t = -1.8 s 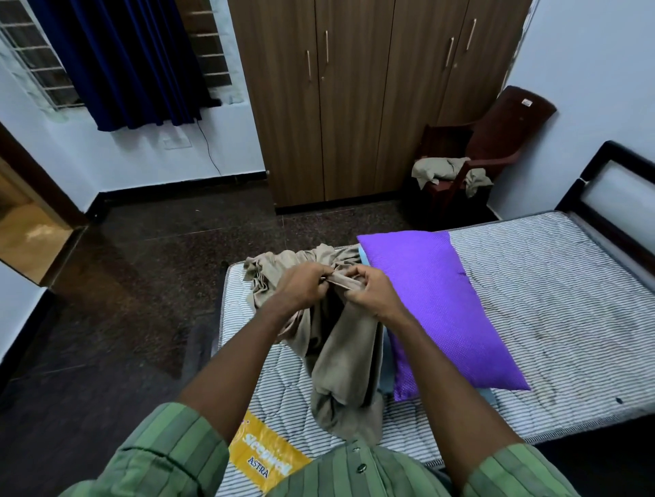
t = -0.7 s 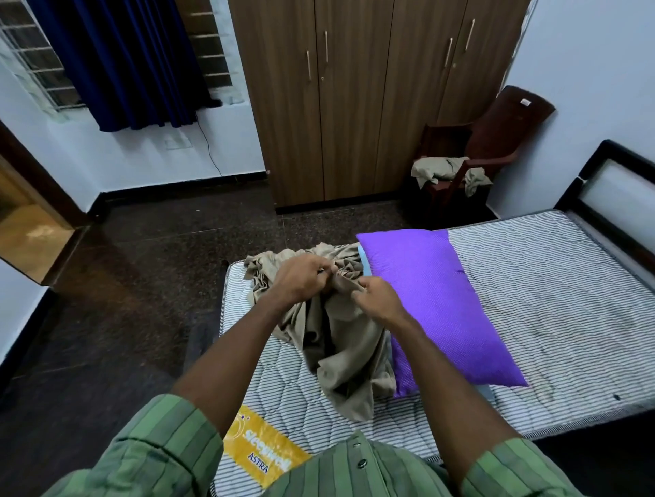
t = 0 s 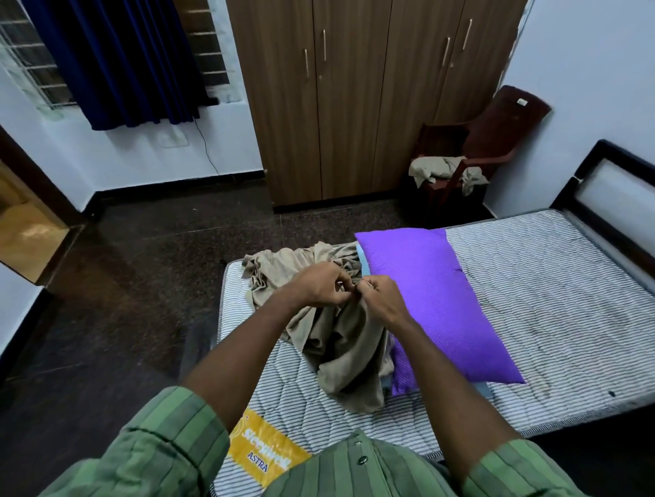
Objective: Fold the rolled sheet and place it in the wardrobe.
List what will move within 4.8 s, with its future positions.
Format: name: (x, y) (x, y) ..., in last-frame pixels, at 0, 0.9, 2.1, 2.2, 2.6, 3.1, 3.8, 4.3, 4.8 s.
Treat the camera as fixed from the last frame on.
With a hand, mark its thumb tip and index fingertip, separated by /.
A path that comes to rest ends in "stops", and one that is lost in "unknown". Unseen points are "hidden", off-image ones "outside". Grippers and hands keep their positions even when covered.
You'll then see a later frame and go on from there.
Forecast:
beige bed sheet: (330, 323) (325, 312) (323, 319) (324, 319) (325, 317) (326, 305) (334, 311) (318, 322) (319, 325)
left hand: (348, 296)/(346, 295) (294, 225)/(289, 245) (342, 291)/(347, 279) (341, 288)/(346, 279) (345, 285)/(339, 294) (293, 240)/(292, 248) (310, 282)/(321, 281) (316, 292)/(317, 284) (313, 296)/(318, 288)
right hand: (360, 286)/(371, 297) (345, 320)/(355, 320) (351, 295)/(347, 288) (351, 291)/(349, 284) (347, 289)/(353, 281) (362, 316)/(368, 309) (410, 273)/(412, 274) (317, 299)/(328, 277) (331, 301)/(324, 292)

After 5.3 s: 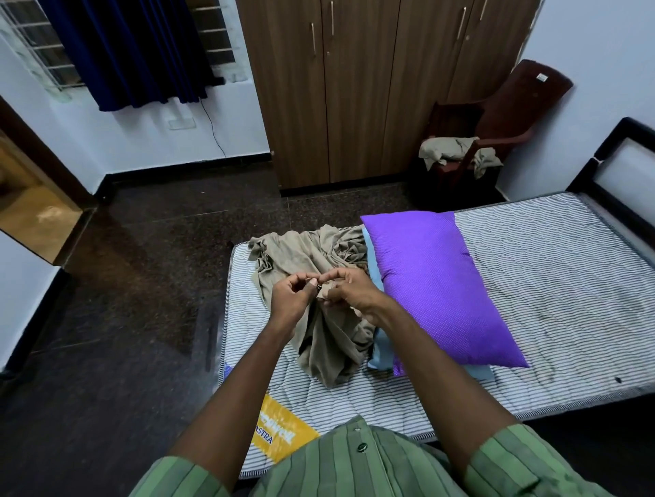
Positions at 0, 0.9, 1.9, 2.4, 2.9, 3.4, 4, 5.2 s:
beige bed sheet: (319, 309) (318, 309) (316, 310) (313, 301) (309, 295) (299, 295) (301, 313) (311, 307)
left hand: (315, 284)/(319, 279) (317, 288)/(311, 275) (304, 276)/(314, 275) (297, 278)/(309, 279) (245, 270)/(257, 264) (259, 258)/(274, 251) (274, 253)/(281, 251) (302, 256)/(317, 256)
right hand: (327, 299)/(321, 284) (320, 289)/(325, 289) (313, 306)/(313, 284) (310, 335)/(312, 311) (348, 272)/(345, 263) (300, 291)/(304, 270) (285, 300)/(292, 303) (318, 296)/(304, 274)

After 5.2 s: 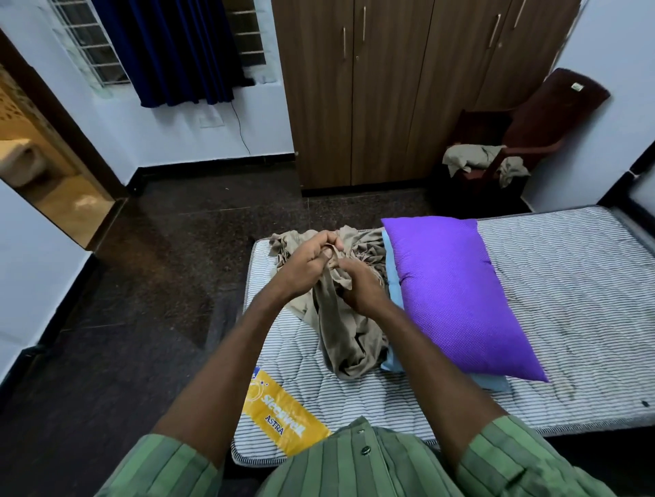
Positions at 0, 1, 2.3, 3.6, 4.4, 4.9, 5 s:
beige bed sheet: (333, 300) (330, 312) (315, 277) (334, 299) (329, 291) (335, 297) (337, 298)
left hand: (327, 251)/(342, 251) (354, 294)/(339, 264) (227, 205)/(229, 206) (325, 271)/(333, 269) (259, 233)/(263, 231) (317, 276)/(317, 253) (327, 277)/(329, 264)
right hand: (339, 291)/(327, 269) (345, 266)/(355, 281) (361, 335)/(381, 325) (350, 280)/(343, 269) (372, 266)/(382, 276) (395, 268)/(401, 268) (387, 279)/(384, 278)

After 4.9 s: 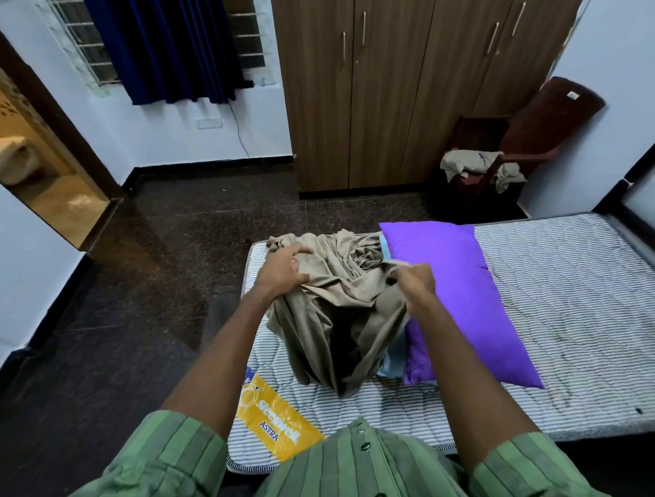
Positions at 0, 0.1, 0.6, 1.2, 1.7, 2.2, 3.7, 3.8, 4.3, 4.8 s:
beige bed sheet: (333, 302) (334, 304) (339, 304) (333, 311) (335, 312) (331, 301) (326, 289) stops
left hand: (314, 281)/(315, 258) (325, 283)/(327, 270) (332, 278)/(328, 278) (341, 292)/(333, 294) (334, 324)/(334, 307) (261, 269)/(267, 261) (332, 325)/(331, 314) (333, 323)/(332, 315) (320, 330)/(329, 323) (327, 342)/(331, 330)
right hand: (393, 274)/(400, 274) (385, 285)/(383, 283) (396, 295)/(394, 296) (342, 284)/(356, 281) (375, 303)/(353, 294) (401, 263)/(406, 249) (340, 320)/(344, 315) (340, 314)/(343, 311) (335, 331)/(334, 321) (335, 337)/(335, 326)

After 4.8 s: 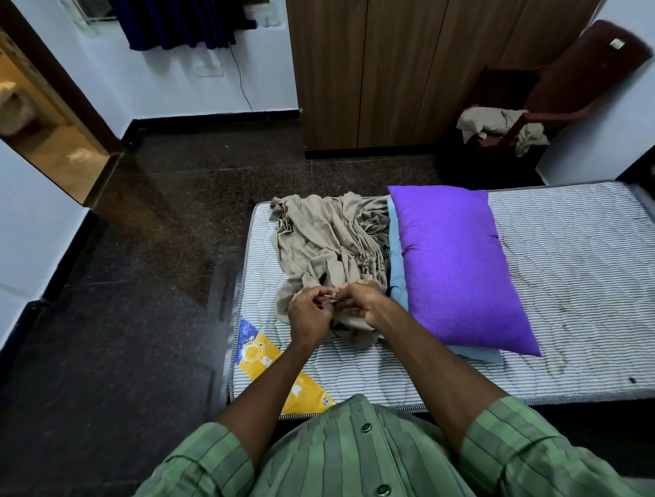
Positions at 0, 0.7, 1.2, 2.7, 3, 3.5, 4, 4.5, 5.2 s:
beige bed sheet: (332, 258) (330, 254) (339, 258) (352, 270) (352, 266) (353, 264) (358, 265) (349, 254) (362, 349)
left hand: (329, 307)/(334, 295) (364, 288)/(364, 280) (346, 298)/(350, 284) (315, 311)/(296, 306) (321, 296)/(308, 297) (353, 295)/(337, 291) (289, 265)/(279, 262) (283, 223)/(277, 226) (435, 433)/(432, 422)
right hand: (337, 302)/(338, 292) (372, 297)/(363, 292) (396, 281)/(390, 278) (447, 256)/(459, 264) (447, 248)/(456, 256) (437, 248)/(446, 255) (477, 233)/(472, 232) (490, 206)/(475, 202) (483, 460)/(478, 455)

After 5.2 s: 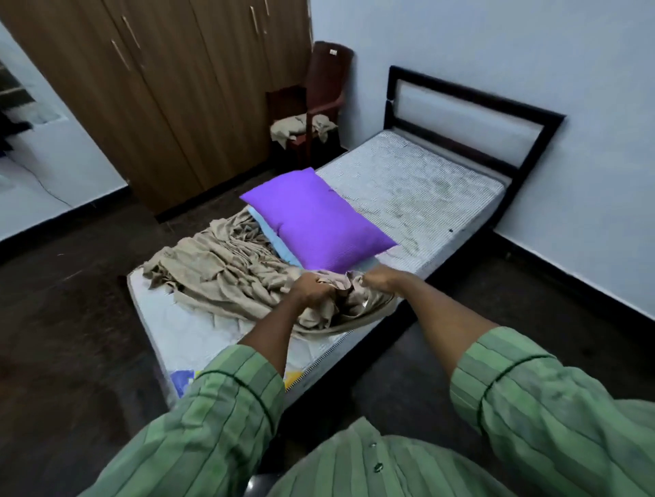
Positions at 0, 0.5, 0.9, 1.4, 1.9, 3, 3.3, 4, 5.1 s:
beige bed sheet: (261, 277) (403, 402) outside outside outside outside outside outside outside
left hand: (334, 294)/(332, 293) (523, 464)/(514, 461) outside outside outside outside/(647, 84) outside outside outside
right hand: (362, 285)/(362, 288) (571, 430)/(584, 424) outside outside outside outside outside unknown

